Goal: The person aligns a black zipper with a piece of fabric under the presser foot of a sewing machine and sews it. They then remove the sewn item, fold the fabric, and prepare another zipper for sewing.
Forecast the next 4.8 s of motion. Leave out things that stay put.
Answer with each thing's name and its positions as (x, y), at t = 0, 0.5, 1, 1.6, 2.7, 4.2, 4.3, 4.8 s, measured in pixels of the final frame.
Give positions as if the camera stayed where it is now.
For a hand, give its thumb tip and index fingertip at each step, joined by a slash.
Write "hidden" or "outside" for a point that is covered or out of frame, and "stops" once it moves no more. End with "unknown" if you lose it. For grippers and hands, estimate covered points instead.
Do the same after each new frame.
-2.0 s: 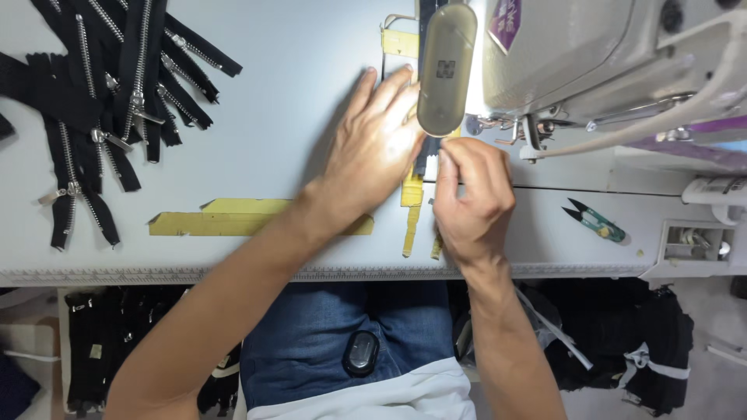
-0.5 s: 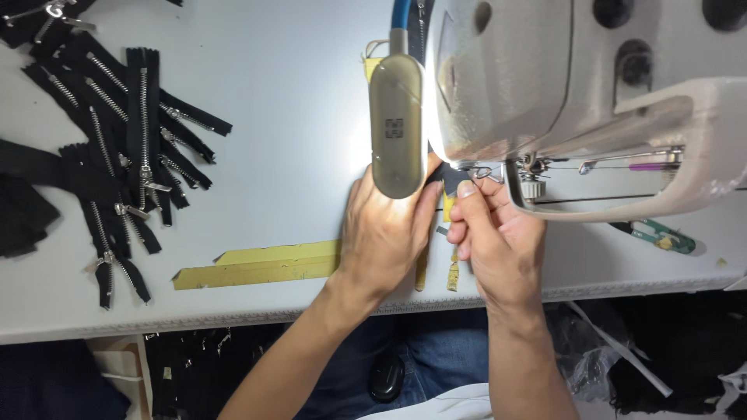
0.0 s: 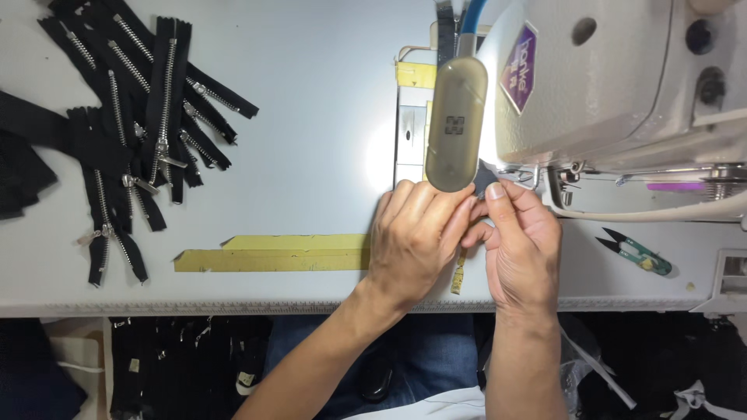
black zipper with dark fabric strip: (449, 93) (441, 102) (439, 102) (437, 101) (439, 100) (439, 106) stops
left hand: (471, 204)/(470, 193) (453, 200)/(456, 191) (449, 202)/(454, 197) (452, 200)/(459, 197) (448, 199)/(451, 203) (439, 202)/(444, 202) (435, 201)/(439, 202) (440, 214)/(443, 214)
right hand: (492, 186)/(482, 185) (470, 200)/(475, 187) (477, 194)/(475, 190) (475, 198)/(475, 194) (468, 198)/(468, 199) (480, 199)/(480, 199) (484, 197)/(484, 197) (473, 210)/(475, 195)

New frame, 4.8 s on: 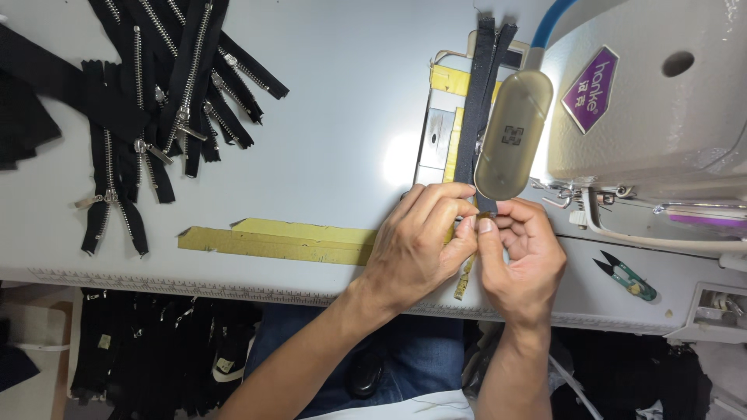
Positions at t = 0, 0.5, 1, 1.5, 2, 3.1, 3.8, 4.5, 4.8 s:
black zipper with dark fabric strip: (476, 114) (476, 112) (480, 111) (498, 118) (486, 110) (476, 115) (507, 119) (483, 109) (475, 107)
left hand: (468, 218)/(471, 218) (466, 222)/(473, 216) (477, 206)/(459, 187) (460, 190)/(460, 204) (466, 212)/(471, 206) (470, 199)/(469, 225) (481, 191)/(457, 224) (458, 194)/(460, 209) (443, 195)/(468, 180)
right hand: (492, 219)/(495, 204) (487, 216)/(483, 204) (468, 223)/(465, 209) (501, 230)/(509, 205) (481, 210)/(480, 204) (485, 212)/(502, 206) (528, 238)/(543, 220) (504, 196)/(500, 188) (490, 194)/(493, 203)

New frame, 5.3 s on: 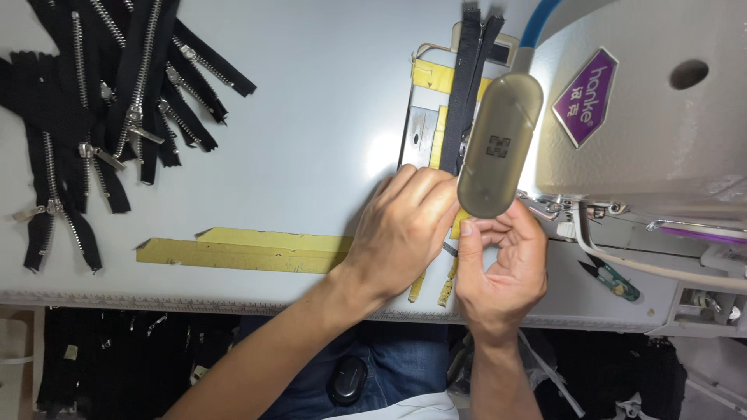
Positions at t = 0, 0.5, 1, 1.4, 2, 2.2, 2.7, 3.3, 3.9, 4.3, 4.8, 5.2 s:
black zipper with dark fabric strip: (461, 110) (470, 112) (474, 107) (467, 109) (466, 109) (465, 110) (465, 107) (471, 108) (468, 113) (463, 112) (456, 127) (458, 109)
left hand: (452, 196)/(462, 195) (466, 229)/(456, 216) (446, 194)/(456, 202) (445, 202)/(450, 199) (439, 208)/(443, 197) (437, 204)/(442, 198) (452, 212)/(449, 197) (443, 206)/(451, 207) (439, 211)/(449, 213) (449, 213)/(454, 204) (443, 224)/(463, 203) (428, 183)/(450, 186)
right hand: (471, 219)/(502, 197) (468, 212)/(471, 221) (460, 229)/(457, 215) (476, 200)/(473, 196) (467, 204)/(463, 205) (477, 206)/(474, 208) (471, 211)/(470, 213) (473, 214)/(469, 209) (472, 216)/(465, 214) (472, 212)/(464, 209) (471, 219)/(473, 215) (476, 209)/(472, 214)

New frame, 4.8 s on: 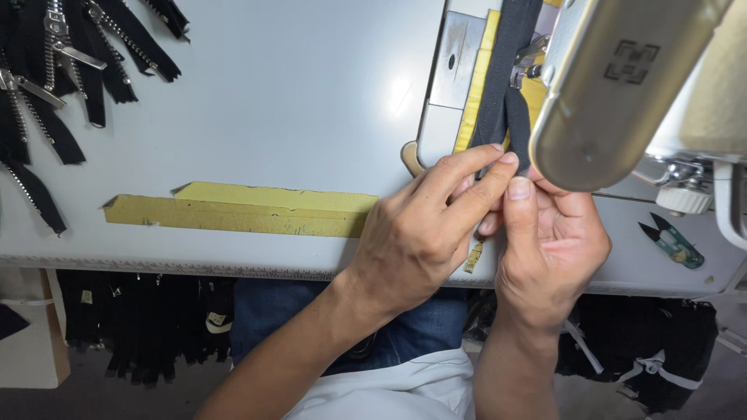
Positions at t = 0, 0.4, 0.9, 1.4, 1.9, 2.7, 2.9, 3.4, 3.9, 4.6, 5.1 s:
black zipper with dark fabric strip: (509, 49) (517, 19) (526, 0) outside (526, 2) (502, 30) (506, 26) (511, 33) (520, 25) (532, 2) (531, 5)
left hand: (479, 188)/(511, 161) (464, 133)/(496, 137) (493, 157)/(477, 176) (486, 154)/(481, 160) (513, 188)/(520, 183) (457, 147)/(474, 119) (453, 138)/(449, 145) (471, 148)/(487, 120) (468, 157)/(455, 147) (469, 127)/(493, 103) (493, 92)/(488, 83)
right hand: (516, 180)/(517, 174) (523, 166)/(516, 172) (507, 175)/(502, 164) (545, 188)/(548, 166) (527, 154)/(519, 143) (480, 164)/(481, 142) (493, 169)/(482, 143) (499, 167)/(495, 153) (501, 171)/(498, 169) (522, 157)/(531, 204) (519, 153)/(512, 167)

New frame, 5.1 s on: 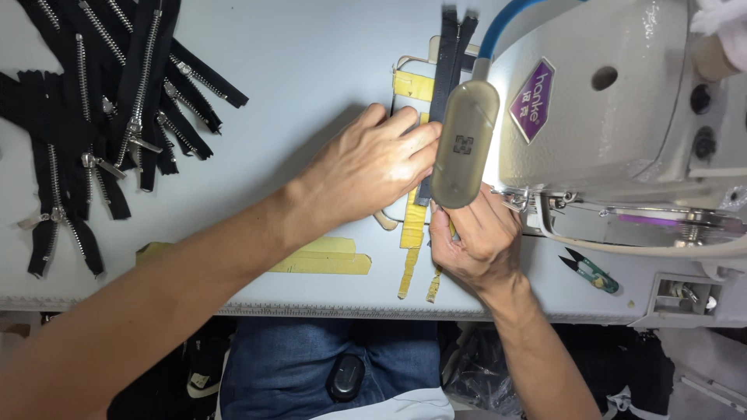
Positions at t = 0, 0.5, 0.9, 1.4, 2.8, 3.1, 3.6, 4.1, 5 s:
black zipper with dark fabric strip: (441, 105) (442, 103) (442, 114) (448, 105) (443, 115) (447, 103) (438, 109) (437, 88) (293, 137)
left hand: (427, 156)/(423, 151) (422, 168)/(428, 160) (426, 173)/(434, 164) (435, 182)/(445, 154) (422, 174)/(431, 167) (425, 178)/(440, 162) (424, 175)/(432, 163) (426, 170)/(433, 144) (305, 165)/(290, 121)
right hand: (449, 196)/(445, 206) (438, 197)/(436, 193) (451, 202)/(447, 197) (448, 192)/(440, 176) (435, 208)/(447, 192) (437, 201)/(454, 192) (433, 197)/(444, 165) (439, 203)/(455, 168) (455, 201)/(453, 195)

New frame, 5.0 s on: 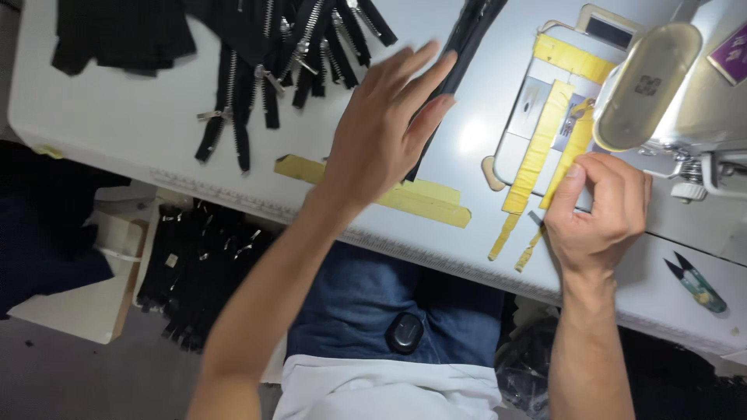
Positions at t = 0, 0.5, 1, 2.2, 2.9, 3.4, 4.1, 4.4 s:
black zipper with dark fabric strip: (449, 72) (427, 99) (444, 89) (413, 193) (421, 200) (425, 201) stops
left hand: (448, 104)/(450, 57) (400, 231)/(382, 211) (395, 175)/(401, 171) (371, 198)/(373, 193) (330, 262)/(336, 272) (446, 250)/(449, 216) (390, 221)/(386, 198) (389, 213)/(391, 193)
right hand: (583, 167)/(579, 164) (578, 170)/(572, 172) (583, 168)/(577, 168) (440, 196)/(441, 182) (478, 212)/(479, 211) (451, 256)/(467, 217) stops

